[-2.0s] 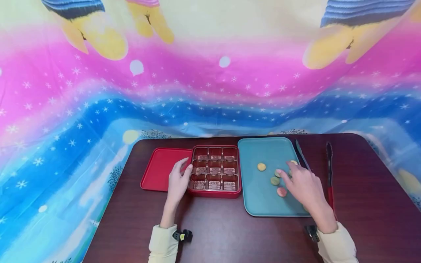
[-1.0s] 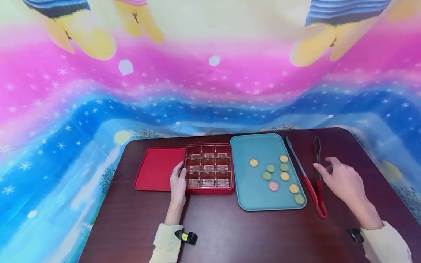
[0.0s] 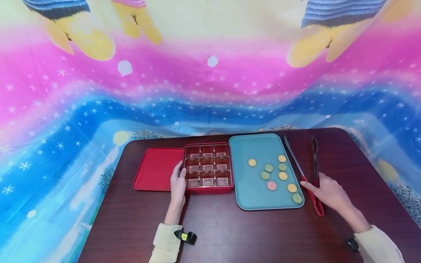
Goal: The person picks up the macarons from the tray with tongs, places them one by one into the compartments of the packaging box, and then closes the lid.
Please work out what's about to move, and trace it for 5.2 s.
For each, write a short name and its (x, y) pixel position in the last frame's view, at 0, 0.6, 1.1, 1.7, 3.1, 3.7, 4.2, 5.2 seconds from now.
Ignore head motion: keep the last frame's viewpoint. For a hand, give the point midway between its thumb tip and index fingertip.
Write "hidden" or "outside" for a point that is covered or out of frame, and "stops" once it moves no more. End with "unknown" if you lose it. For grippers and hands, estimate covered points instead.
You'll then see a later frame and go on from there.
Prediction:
metal tongs with red handles: (309, 175) (306, 174) (315, 167) (303, 171) (292, 182) (292, 182) (291, 181) (292, 175)
yellow macaron: (252, 163) (252, 163) (252, 163) (252, 163) (252, 163) (252, 163) (253, 162) (259, 158)
right hand: (313, 183) (311, 184) (325, 178) (318, 183) (307, 190) (305, 189) (305, 189) (306, 183)

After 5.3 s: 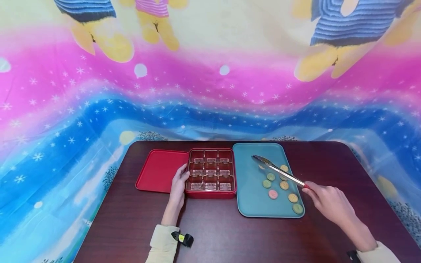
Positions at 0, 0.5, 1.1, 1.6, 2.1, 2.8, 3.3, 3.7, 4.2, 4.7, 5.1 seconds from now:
metal tongs with red handles: (295, 180) (283, 173) (267, 167) (261, 165) (258, 166) (270, 166) (282, 169) (295, 172) (303, 182) (308, 190) (308, 192)
yellow macaron: (262, 163) (250, 157) (234, 154) (228, 153) (227, 155) (225, 161) stops
right hand: (308, 191) (293, 182) (277, 176) (268, 173) (267, 174) (280, 176) (292, 179) (305, 183) (312, 192) (314, 199) (313, 202)

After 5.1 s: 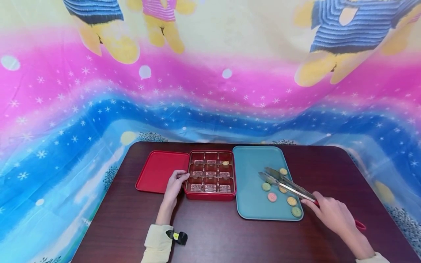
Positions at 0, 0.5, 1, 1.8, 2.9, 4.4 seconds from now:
metal tongs with red handles: (307, 195) (306, 195) (305, 196) (305, 195) (278, 174) (255, 178)
green macaron: (270, 180) (270, 180) (272, 177) (273, 178) (247, 161) (225, 170)
right hand: (312, 204) (311, 205) (311, 204) (311, 202) (283, 183) (262, 187)

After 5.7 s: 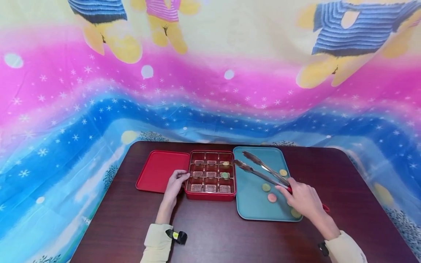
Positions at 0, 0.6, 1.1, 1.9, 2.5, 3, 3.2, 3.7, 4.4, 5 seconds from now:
metal tongs with red handles: (280, 181) (296, 186) (309, 189) (309, 191) (303, 187) (284, 183) (277, 185) (264, 195) (259, 200) (285, 183)
yellow macaron: (284, 172) (284, 172) (284, 172) (283, 171) (278, 167) (256, 164) (248, 166) (232, 179) (228, 185) (224, 188)
right hand: (285, 190) (303, 196) (317, 199) (314, 201) (309, 197) (291, 193) (283, 194) (271, 204) (266, 209) (291, 193)

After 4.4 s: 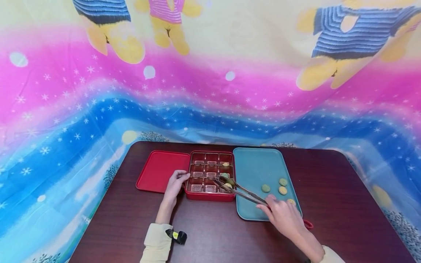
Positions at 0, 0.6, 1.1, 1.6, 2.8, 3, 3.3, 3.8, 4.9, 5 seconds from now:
metal tongs with red handles: (259, 200) (284, 183) (295, 197) (300, 203) (300, 207) (300, 207) (299, 207) (298, 202) (279, 185) (277, 184)
green macaron: (266, 188) (266, 188) (266, 188) (266, 188) (266, 188) (266, 188) (267, 188) (267, 182) (251, 167) (248, 165)
right hand: (265, 209) (291, 194) (304, 211) (307, 214) (306, 219) (305, 219) (305, 218) (303, 213) (284, 194) (281, 192)

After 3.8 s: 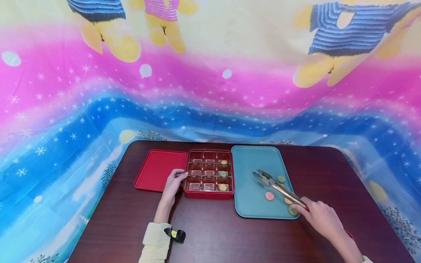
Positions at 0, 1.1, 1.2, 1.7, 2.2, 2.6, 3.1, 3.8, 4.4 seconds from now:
metal tongs with red handles: (296, 199) (277, 182) (275, 182) (263, 175) (252, 170) (243, 167) (239, 167) (238, 162) (259, 167)
green macaron: (265, 180) (249, 165) (246, 163) (233, 159) (222, 154) (214, 152) (212, 154) (210, 160) (210, 160)
right hand: (300, 210) (282, 192) (279, 190) (269, 185) (255, 179) (246, 175) (242, 176) (242, 172) (263, 178)

